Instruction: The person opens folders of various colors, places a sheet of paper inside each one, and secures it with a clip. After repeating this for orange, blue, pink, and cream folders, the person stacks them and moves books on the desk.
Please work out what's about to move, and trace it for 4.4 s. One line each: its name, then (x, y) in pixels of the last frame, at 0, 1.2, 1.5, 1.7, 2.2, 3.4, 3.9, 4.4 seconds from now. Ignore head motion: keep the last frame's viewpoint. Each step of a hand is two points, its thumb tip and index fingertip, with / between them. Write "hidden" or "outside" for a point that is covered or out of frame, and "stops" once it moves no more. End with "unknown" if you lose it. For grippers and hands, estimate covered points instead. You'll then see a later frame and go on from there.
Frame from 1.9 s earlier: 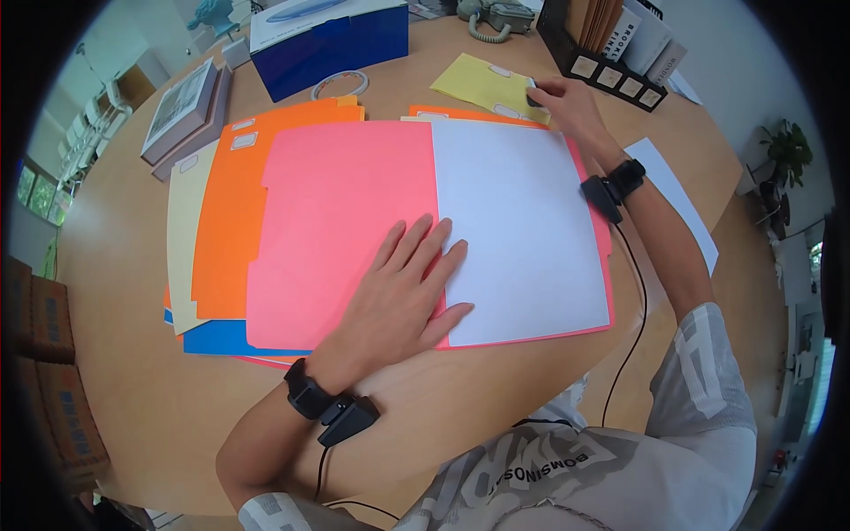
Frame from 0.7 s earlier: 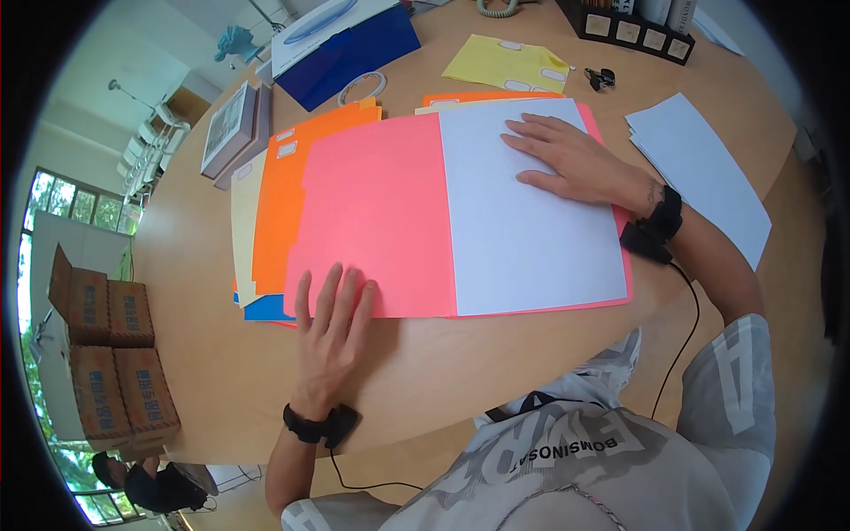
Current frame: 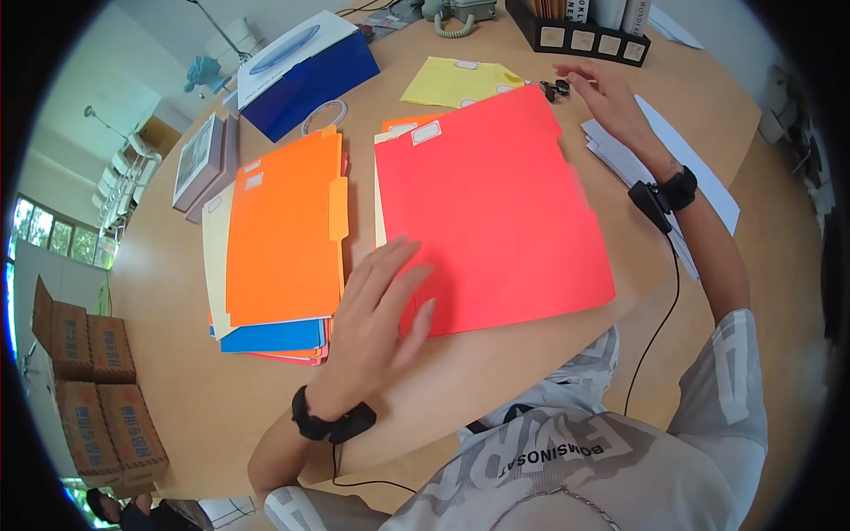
red-pink file folder: (489, 215) (492, 227) (452, 229) (335, 213) (247, 247) stops
red-pink file folder: hidden hidden (491, 234) (491, 234) (491, 234) (427, 226) (401, 223) (401, 223)
left hand: (423, 310)/(426, 280) (453, 342)/(466, 294) (350, 309)/(366, 280) (245, 296)/(252, 271) (346, 323)/(349, 288) (356, 278)/(361, 279) (385, 338)/(373, 355) (410, 303)/(405, 308)
right hand: (568, 77)/(556, 71) (461, 139)/(454, 120) (564, 39)/(546, 32) (552, 81)/(539, 75) (531, 131)/(525, 137) (531, 172)/(542, 194) (597, 154)/(599, 162) (622, 170)/(638, 164)

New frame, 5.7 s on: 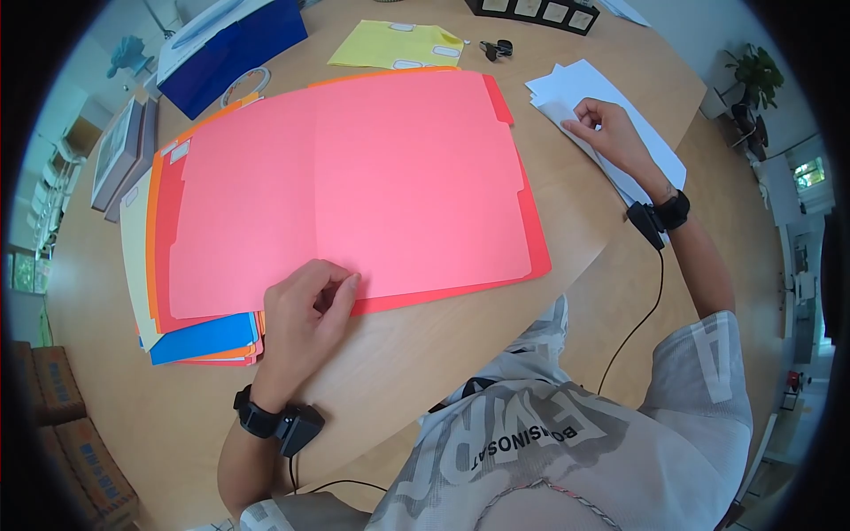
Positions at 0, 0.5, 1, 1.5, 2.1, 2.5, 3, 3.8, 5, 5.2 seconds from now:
small black clip: (495, 50) (495, 50) (495, 50) (495, 50) (495, 50) (495, 50) (501, 43) (333, 76) (480, 56) (501, 56)
red-pink file folder: (332, 196) (332, 196) (332, 196) (332, 196) (324, 199) (315, 201) stops
white paper sheet: (611, 133) (555, 146) (423, 181) (419, 177) (421, 183) (410, 189) stops
left hand: (350, 276)/(345, 285) (350, 280)/(342, 284) (336, 280)/(330, 265) (384, 303)/(361, 250) (341, 285)/(310, 241) (348, 288)/(320, 238) (350, 292)/(321, 243) (356, 291)/(323, 243) (353, 291)/(326, 242) (338, 301)/(318, 244)
right hand: (565, 122)/(583, 130) (477, 105)/(497, 116) (393, 177)/(370, 146) (363, 186)/(360, 135) (443, 176)/(420, 135) (424, 190)/(403, 142) (488, 49)/(503, 36) (322, 73)/(335, 60) (477, 47)/(486, 39) (434, 114)/(422, 83)

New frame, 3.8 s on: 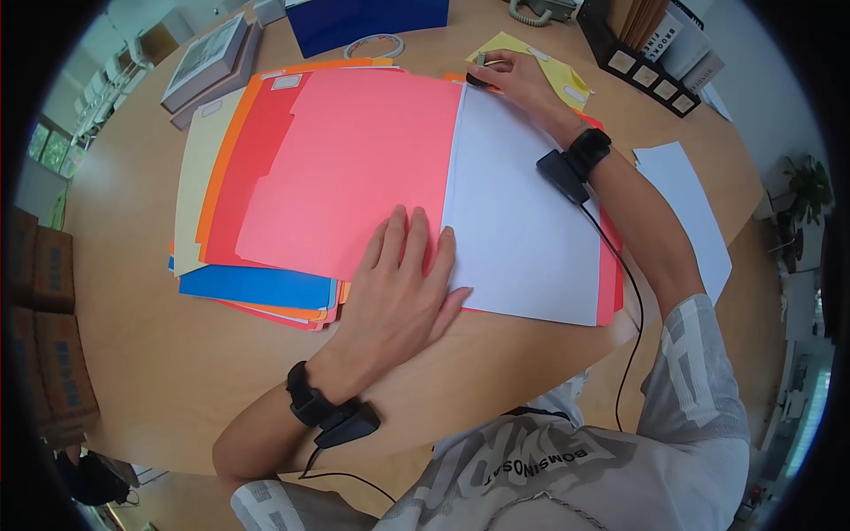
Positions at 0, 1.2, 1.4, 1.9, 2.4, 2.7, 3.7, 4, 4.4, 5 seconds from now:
small black clip: (477, 76) (601, 111) (616, 117) stops
red-pink file folder: (436, 186) (436, 186) (436, 186) (441, 185) (576, 190) (560, 206) (545, 207) (549, 204) (344, 131) (239, 158)
left hand: (454, 288)/(441, 232) (452, 287)/(446, 231) (440, 292)/(443, 231) (348, 267)/(379, 223) (548, 359)/(568, 356) (485, 277)/(511, 249) (496, 312)/(505, 251) (481, 307)/(502, 271) (201, 215)/(213, 178) (507, 298)/(513, 233)
right hand: (468, 69)/(476, 61) (602, 102)/(609, 97) (565, 152)/(559, 119) (548, 183)/(534, 145) (552, 182)/(539, 146) (625, 151)/(615, 138) (529, 121)/(519, 102) (643, 113)/(620, 104) (654, 126)/(631, 122) (626, 143)/(608, 149)

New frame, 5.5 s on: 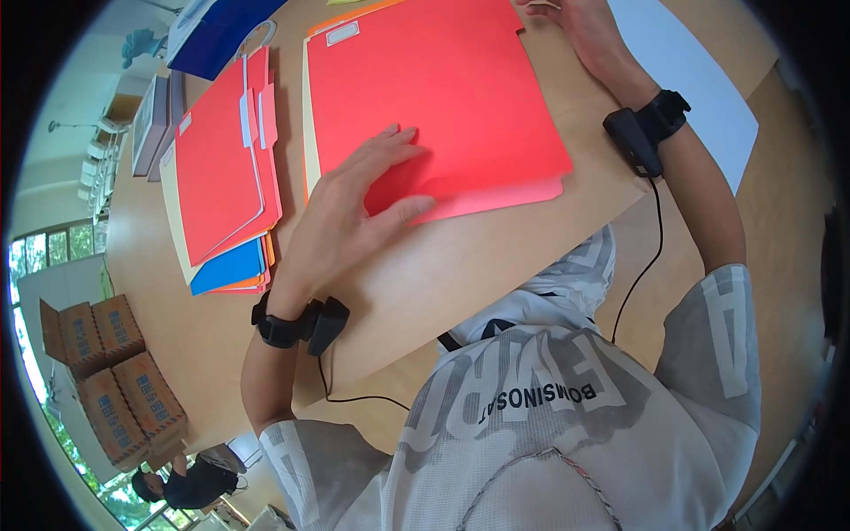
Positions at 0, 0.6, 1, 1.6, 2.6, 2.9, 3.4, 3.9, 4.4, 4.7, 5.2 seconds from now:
red-pink file folder: (432, 113) (376, 116) (325, 135) (350, 124) stops
white paper sheet: hidden (673, 63) (673, 63) (673, 63) (633, 51) (460, 99) (402, 122) (402, 116) stops
left hand: (426, 203)/(413, 152) (287, 175)/(308, 186) (265, 238)/(288, 262) (305, 174)/(307, 191) (311, 174)/(314, 185) (314, 176)/(314, 184) (315, 181)/(313, 180) (335, 196)/(324, 159) (342, 198)/(333, 165) stops
right hand: outside (480, 82)/(486, 94) (480, 91)/(486, 97) (570, 31)/(571, 36) outside/(631, 18) (361, 41)/(396, 50) (393, 117)/(369, 79) (372, 118)/(361, 70) (376, 114)/(371, 69) (428, 8)/outside outside

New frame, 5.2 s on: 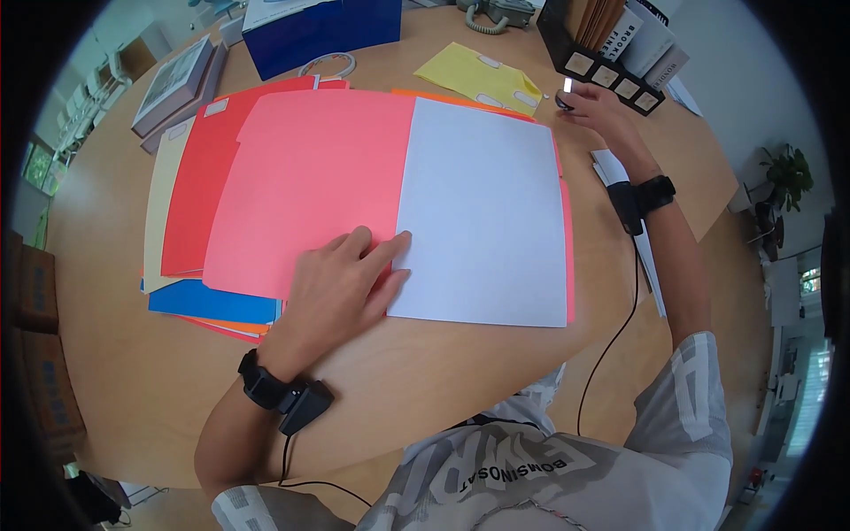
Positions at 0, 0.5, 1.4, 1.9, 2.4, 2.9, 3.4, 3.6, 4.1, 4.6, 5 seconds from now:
small black clip: (564, 98) (431, 89) (560, 95) (573, 111) (585, 126) stops
red-pink file folder: (394, 199) (394, 199) (394, 199) (394, 199) (374, 202) (462, 192) (488, 218) (488, 218) (488, 218) (451, 208) (250, 175)
left hand: (396, 274)/(402, 239) (397, 274)/(400, 240) (396, 275)/(400, 243) (391, 269)/(395, 237) (294, 294)/(317, 259) (462, 402)/(480, 397) (438, 318)/(442, 251) (435, 321)/(440, 256) (440, 331)/(439, 260) (290, 277)/(317, 238) (168, 292)/(187, 265)
right hand: (553, 98)/(554, 99) (425, 91)/(433, 84) (554, 95)/(560, 95) (546, 144)/(548, 115) (509, 210)/(497, 166) (545, 182)/(533, 152) (523, 107)/(518, 87) (489, 117)/(485, 102) (451, 149)/(442, 126) (629, 96)/(618, 86) (598, 127)/(592, 119)

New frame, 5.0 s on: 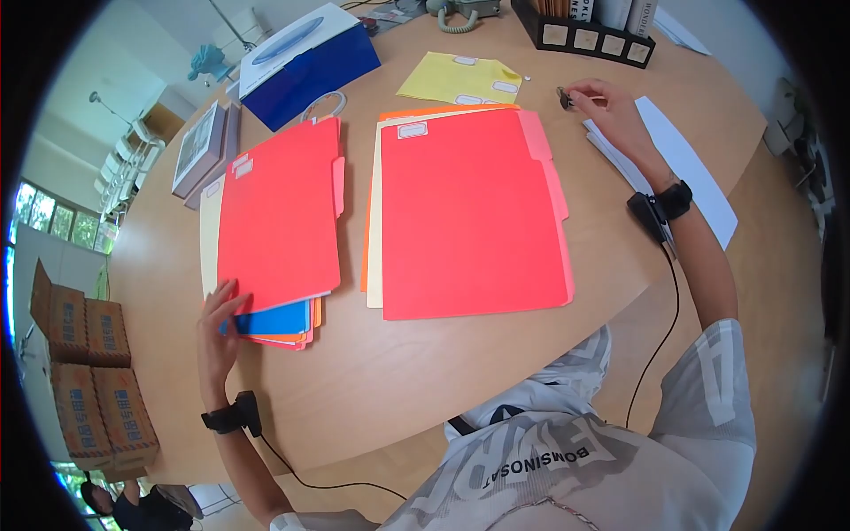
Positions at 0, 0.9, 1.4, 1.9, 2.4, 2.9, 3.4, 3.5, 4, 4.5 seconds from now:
red-pink file folder: (276, 216) (235, 231) stops
red-pink file folder: (471, 216) (473, 210) (452, 213) (398, 213) stops
white paper sheet: hidden (667, 177) (667, 177) (667, 177) (667, 177) (652, 178) (610, 190) (571, 230) (481, 236) (427, 216)
left hand: (224, 317)/(236, 295) (464, 304)/(453, 252) (396, 253)/(391, 263) (383, 337)/(375, 349) (403, 293)/(395, 298) (402, 287)/(393, 294) (400, 288)/(393, 293) (401, 288)/(393, 292) (379, 287)/(374, 272) (403, 294)/(387, 250)
right hand: (575, 95)/(570, 89) (586, 125)/(594, 159) (542, 248)/(535, 239) (606, 181)/(607, 179) (630, 166)/(636, 160) (623, 163)/(635, 166) (578, 137)/(604, 154) (522, 149)/(552, 164) (495, 198)/(487, 179) (426, 217)/(411, 176)

